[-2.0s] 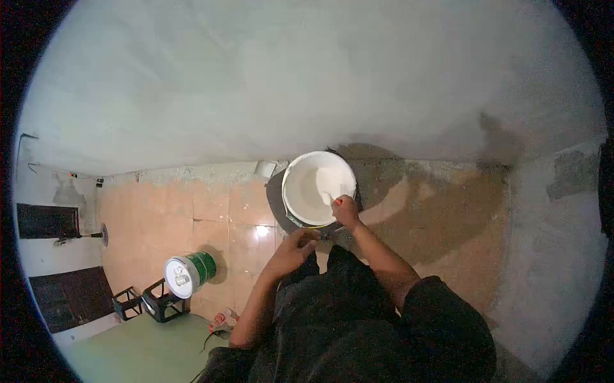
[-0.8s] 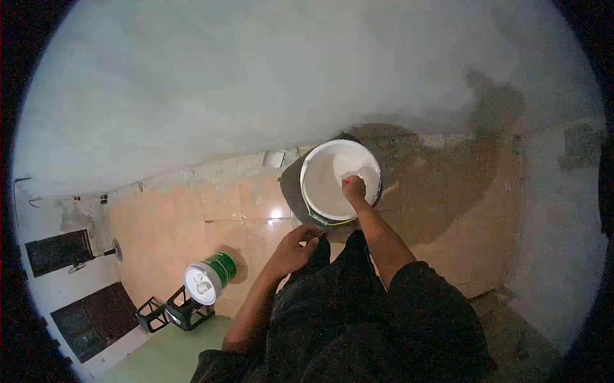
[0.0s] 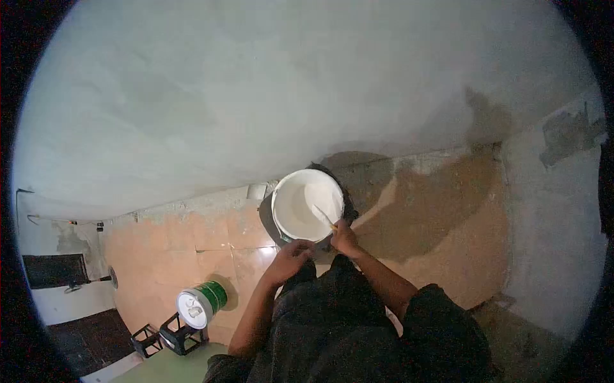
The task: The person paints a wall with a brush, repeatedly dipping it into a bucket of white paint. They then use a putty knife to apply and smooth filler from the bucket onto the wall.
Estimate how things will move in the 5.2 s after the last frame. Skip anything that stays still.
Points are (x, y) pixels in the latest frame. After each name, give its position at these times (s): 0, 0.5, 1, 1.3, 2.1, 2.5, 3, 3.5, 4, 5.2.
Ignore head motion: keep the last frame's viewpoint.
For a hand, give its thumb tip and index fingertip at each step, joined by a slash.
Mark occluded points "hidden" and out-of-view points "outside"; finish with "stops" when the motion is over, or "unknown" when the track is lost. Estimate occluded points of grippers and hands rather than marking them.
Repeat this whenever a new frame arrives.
flat paintbrush with yellow handle: (326, 219) (334, 221) (334, 219) (335, 223) (321, 172) (253, 80) (90, 281) hidden hidden hidden
left hand: (310, 251)/(312, 247) (321, 245)/(323, 238) (318, 241)/(321, 233) (319, 238)/(322, 231) (282, 238)/(291, 230) (96, 168)/(96, 151) unknown
right hand: (333, 232)/(335, 224) (343, 232)/(343, 225) (340, 228)/(341, 225) (338, 232)/(337, 230) (337, 199)/(331, 193) (271, 106)/(280, 106) (141, 332)/(172, 333) unknown

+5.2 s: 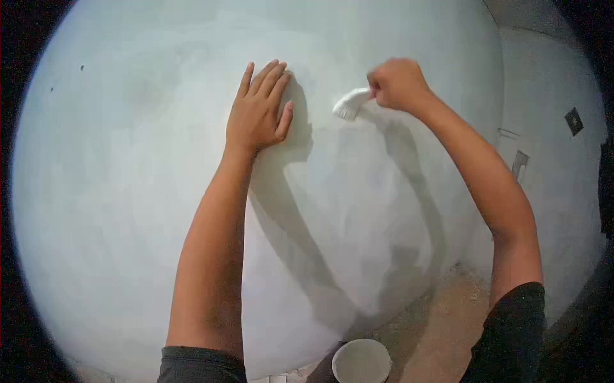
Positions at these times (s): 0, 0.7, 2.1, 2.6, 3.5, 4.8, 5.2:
flat paintbrush with yellow handle: (358, 98) (344, 76) (305, 26) (303, 120) (326, 122) (248, 111) (262, 144)
left hand: (286, 99)/(288, 71) (278, 99)/(278, 71) (269, 109)/(267, 74) (252, 107)/(251, 76) (283, 131)/(284, 101) (189, 120)/(191, 95) (190, 128)/(190, 104)
right hand: (379, 85)/(380, 82) (363, 89)/(371, 93) (330, 38)/(330, 33) (327, 119)/(331, 115) (350, 133)/(356, 139) (264, 115)/(269, 132) (273, 145)/(280, 140)

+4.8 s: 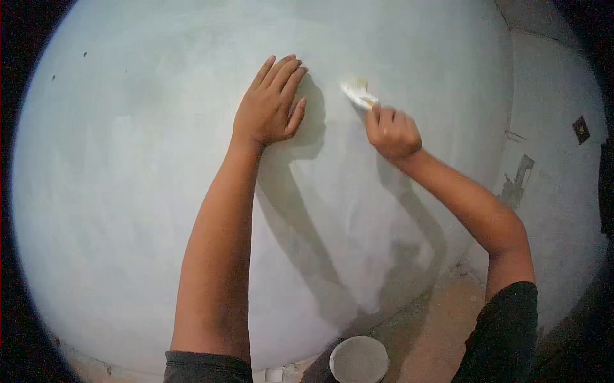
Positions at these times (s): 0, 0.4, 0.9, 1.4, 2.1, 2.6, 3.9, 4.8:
flat paintbrush with yellow handle: (364, 99) (361, 133) (355, 68) (365, 106) (368, 132) hidden (367, 126) (369, 166)
left hand: (300, 96)/(306, 67) (290, 106)/(293, 78) (311, 154)/(312, 134) (338, 165)/(341, 146) (341, 159)/(341, 141) (339, 158)/(339, 147) (356, 173)/(356, 163) (356, 173)/(355, 161)
right hand: (381, 106)/(386, 122) (375, 136)/(383, 131) (370, 60)/(374, 65) (381, 114)/(383, 115) (377, 125)/(384, 119) (363, 93)/(365, 94) (378, 121)/(381, 120) (377, 163)/(381, 159)

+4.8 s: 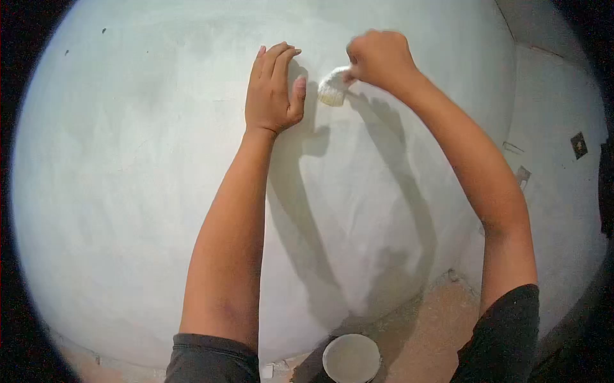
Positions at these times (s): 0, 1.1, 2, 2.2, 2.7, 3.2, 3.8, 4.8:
flat paintbrush with yellow handle: (338, 79) (325, 161) outside outside (346, 105) (337, 337) (328, 377) (323, 365)
left hand: (301, 76)/(298, 50) (276, 92)/(275, 69) (276, 85)/(275, 61) (273, 81)/(272, 58) (274, 74)/(271, 54) (272, 309)/(277, 300) outside/(292, 378) outside
right hand: (355, 73)/(366, 64) (343, 163)/(353, 171) outside (370, 4)/(372, 4) (370, 115)/(373, 121) (340, 343)/(348, 345) outside (320, 365)/(324, 369)

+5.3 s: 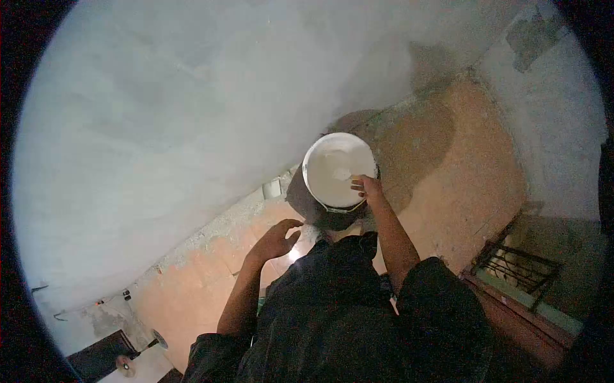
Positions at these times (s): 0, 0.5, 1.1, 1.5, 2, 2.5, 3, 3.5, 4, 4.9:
flat paintbrush with yellow handle: (348, 176) (369, 189) (374, 190) (372, 191) (375, 190) (372, 181) (359, 170) (367, 179) (421, 186) hidden
left hand: (300, 233)/(301, 225) (350, 227)/(348, 218) (387, 237)/(382, 233) (387, 235)/(383, 226) (389, 231)/(384, 223) (386, 232)/(382, 223) (368, 218)/(365, 207) (316, 213)/(314, 196) (169, 229)/(153, 219) unknown
right hand: (358, 174)/(355, 179) (372, 202)/(371, 202) (382, 199)/(382, 196) (380, 198)/(380, 196) (384, 197)/(384, 195) (386, 194)/(381, 192) (376, 185)/(374, 183) (382, 198)/(378, 180) (434, 202)/(437, 188) unknown

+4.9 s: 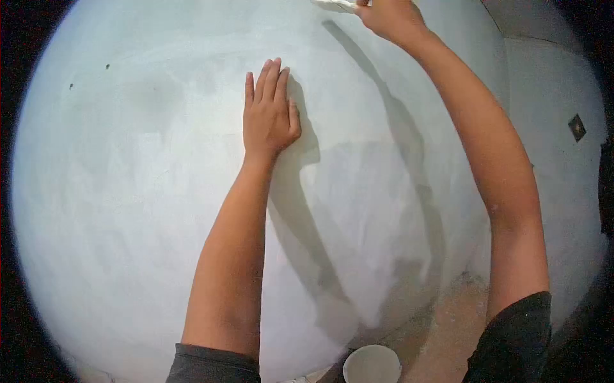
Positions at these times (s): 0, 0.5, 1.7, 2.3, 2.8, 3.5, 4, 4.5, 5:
flat paintbrush with yellow handle: (345, 5) (399, 72) (298, 38) (262, 16) (254, 17) (254, 12) outside (268, 81) (266, 19)
right hand: (366, 6)/(368, 7) (425, 71)/(420, 57) (321, 36)/(325, 36) (277, 1)/outside (270, 13)/(272, 15) outside outside (287, 72)/(286, 68) (274, 5)/(275, 0)

